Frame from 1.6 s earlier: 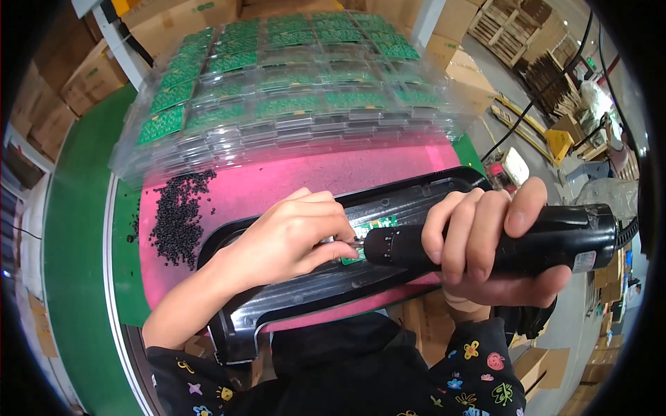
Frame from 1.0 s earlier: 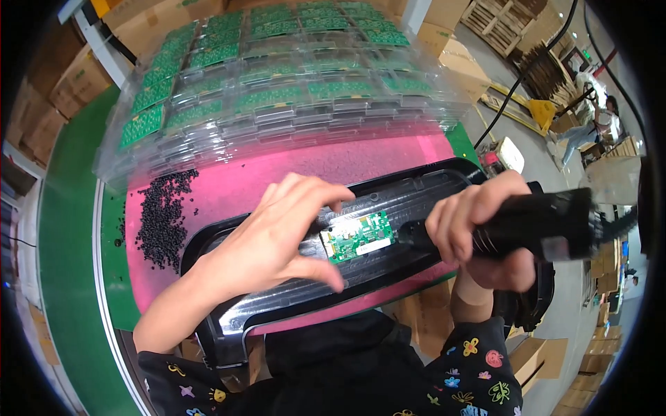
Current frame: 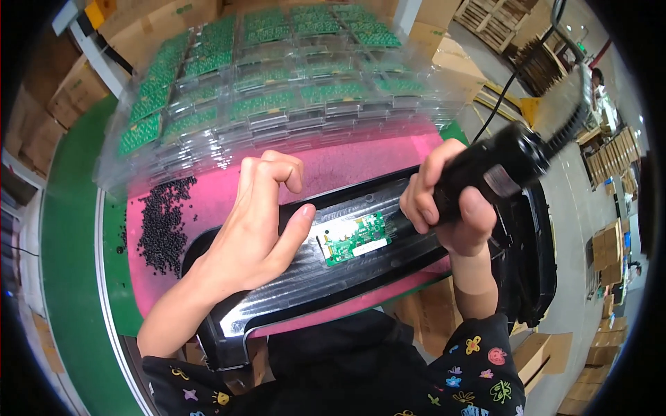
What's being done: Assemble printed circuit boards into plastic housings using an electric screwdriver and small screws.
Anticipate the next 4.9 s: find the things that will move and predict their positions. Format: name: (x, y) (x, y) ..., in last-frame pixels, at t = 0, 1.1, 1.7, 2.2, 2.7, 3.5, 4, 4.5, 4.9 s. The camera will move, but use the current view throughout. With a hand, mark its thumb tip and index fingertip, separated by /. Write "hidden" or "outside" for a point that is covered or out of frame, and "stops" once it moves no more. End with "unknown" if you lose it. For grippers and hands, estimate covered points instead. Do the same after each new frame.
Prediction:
black electric screwdriver: (479, 179) (420, 128) stops
black plastic housing with circuit board: (343, 255) (359, 225) (147, 281) (72, 294) (76, 343) stops
black plastic housing: hidden (539, 257) (532, 243) (445, 210) (344, 248) (328, 244) (330, 251) (347, 257) (347, 257)
green circuit board: hidden hidden hidden hidden (227, 31) (202, 63) (197, 58) (351, 185) (354, 247)
left hand: (303, 212)/(297, 183) (161, 274)/(148, 258) unknown
right hand: (473, 190)/(430, 174) (540, 223)/(550, 218) (513, 258)/(521, 246) (484, 266)/(469, 238) (286, 153)/(264, 123) (222, 70)/(199, 38) (201, 72)/(221, 8) (393, 207)/(395, 131) (389, 259)/(384, 217)

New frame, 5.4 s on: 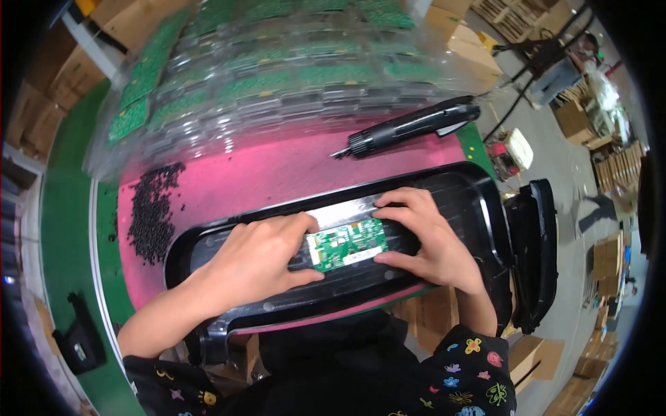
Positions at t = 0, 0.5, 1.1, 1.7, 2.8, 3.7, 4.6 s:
black electric screwdriver: (411, 127) (411, 127) (381, 88) (471, 192) (499, 266) (457, 174) (463, 240)
green circuit board: (348, 244) (347, 246) (347, 246) (347, 246) (347, 246) (347, 245) (326, 256)
bunch of small black screws: hidden hidden (153, 204) (328, 220) hidden hidden (326, 218)
left hand: (314, 275)/(310, 230) (148, 224)/(150, 200) (142, 221)/(144, 214) (308, 220)/(311, 206) (298, 242)/(303, 227) (305, 266)/(308, 258) (319, 234)/(314, 220)
right hand: (383, 259)/(379, 214) (459, 157)/(476, 109) (368, 64)/(368, 54) (579, 161)/(521, 113) (580, 336)/(527, 214) (475, 196)/(420, 157) (634, 234)/(592, 163)

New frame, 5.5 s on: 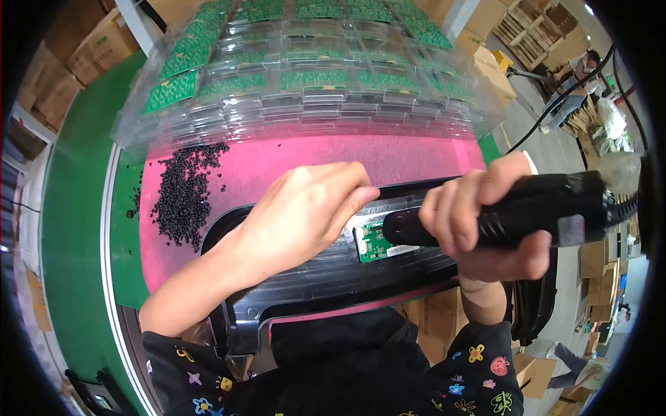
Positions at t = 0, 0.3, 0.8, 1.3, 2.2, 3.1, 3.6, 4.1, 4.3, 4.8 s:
black electric screwdriver: (499, 213) (484, 201) (465, 171) (471, 184) (496, 235) (462, 248) (514, 258) (522, 226) (522, 220) (516, 194)
left hand: (368, 193)/(358, 190) (359, 178)/(340, 178) (356, 184)/(348, 177) (356, 209)/(353, 198) (375, 221)/(356, 218) (367, 220)/(364, 205) (376, 249)/(375, 231) (366, 237)/(372, 220) (366, 233)/(373, 216) (367, 228)/(372, 215)
right hand: (561, 242)/(495, 186) (521, 219)/(455, 174) (428, 211)/(399, 165) (440, 221)/(421, 176) (552, 271)/(477, 218) (457, 329)/(412, 236) (602, 316)/(570, 236) (561, 252)/(511, 209) (556, 248)/(504, 208) (552, 174)/(506, 173)

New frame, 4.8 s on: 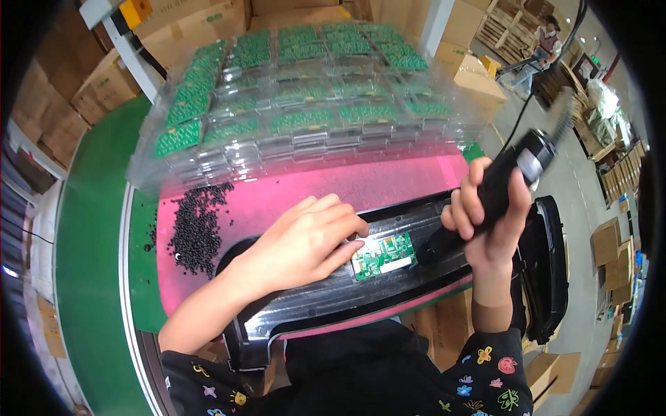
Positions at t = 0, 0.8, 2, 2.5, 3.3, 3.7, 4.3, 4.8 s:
black electric screwdriver: (489, 196) (422, 169) stops
black plastic housing: (369, 270) (355, 262) (81, 308) (83, 336) (91, 370) stops
black plastic housing: hidden (582, 272) (545, 261) (566, 213) (379, 266) (383, 257) (358, 268) (361, 270)
green circuit board: (383, 256) (383, 256) (79, 328) (81, 353) (89, 379) stops
green circuit board: (178, 137) (178, 137) (178, 137) (178, 137) (178, 137) (172, 135) (222, 119) (394, 218)
left hand: (356, 246)/(359, 234) (271, 253)/(267, 229) (84, 341)/(80, 330) (90, 327)/(82, 324) (323, 233)/(315, 207) (315, 229)/(317, 213) (291, 236)/(283, 193) (349, 257)/(355, 196)
right hand: (518, 170)/(476, 178) (547, 232)/(547, 206) (543, 273)/(550, 270) (573, 248)/(576, 248) (434, 261)/(431, 247) (201, 132)/(184, 113) (232, 160)/(222, 54) (429, 238)/(433, 179)

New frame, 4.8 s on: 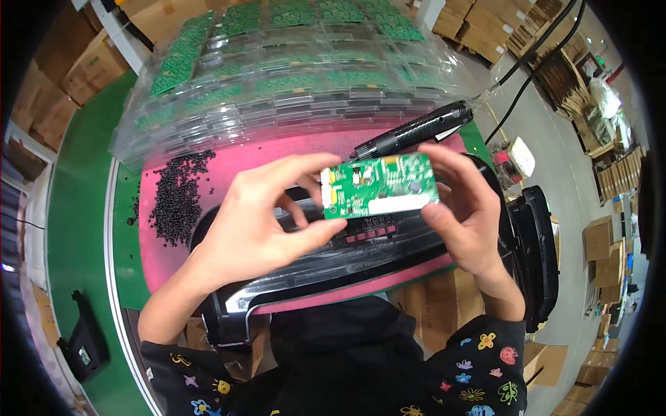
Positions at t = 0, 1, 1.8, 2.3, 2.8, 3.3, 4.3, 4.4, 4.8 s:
black electric screwdriver: (411, 131) (411, 131) (409, 132) (441, 112) (490, 247) (491, 215) (463, 142) (454, 134) (452, 141)
green circuit board: (379, 186) (361, 225) stops
bunch of small black screws: hidden hidden hidden (214, 180) (343, 231) (349, 227) hidden hidden hidden
left hand: (329, 228)/(337, 161) (334, 255)/(331, 213) (208, 195)/(210, 185) (227, 183)/(226, 174) (335, 235)/(331, 223) (334, 226)/(330, 221) (318, 238)/(337, 226) stops
right hand: (417, 211)/(423, 146) (398, 240)/(392, 198) (447, 114)/(456, 93) (493, 87)/(438, 61) (601, 306)/(568, 211) (572, 306)/(529, 210) (491, 147)/(438, 131) (490, 144)/(438, 131) (474, 148)/(430, 134)

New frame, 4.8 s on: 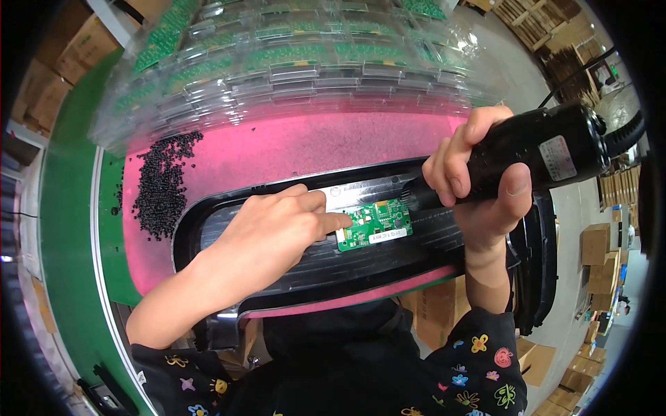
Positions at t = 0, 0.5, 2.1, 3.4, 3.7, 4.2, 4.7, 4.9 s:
black electric screwdriver: (510, 158) (515, 255) (499, 215) (498, 249) (468, 253) (449, 277) (526, 312) (555, 281)
left hand: (318, 234)/(342, 221) (358, 247)/(364, 217) (331, 220)/(330, 207) (337, 217)/(339, 205) (335, 207)/(340, 194) (338, 229)/(333, 216) (350, 247)/(349, 234) (352, 267)/(363, 212)
right hand: (531, 169)/(466, 132) (626, 301)/(594, 212) (595, 257)/(486, 166) (552, 305)/(459, 218) (488, 332)/(414, 220) (472, 357)/(424, 238) (565, 376)/(545, 277) (585, 341)/(551, 239)

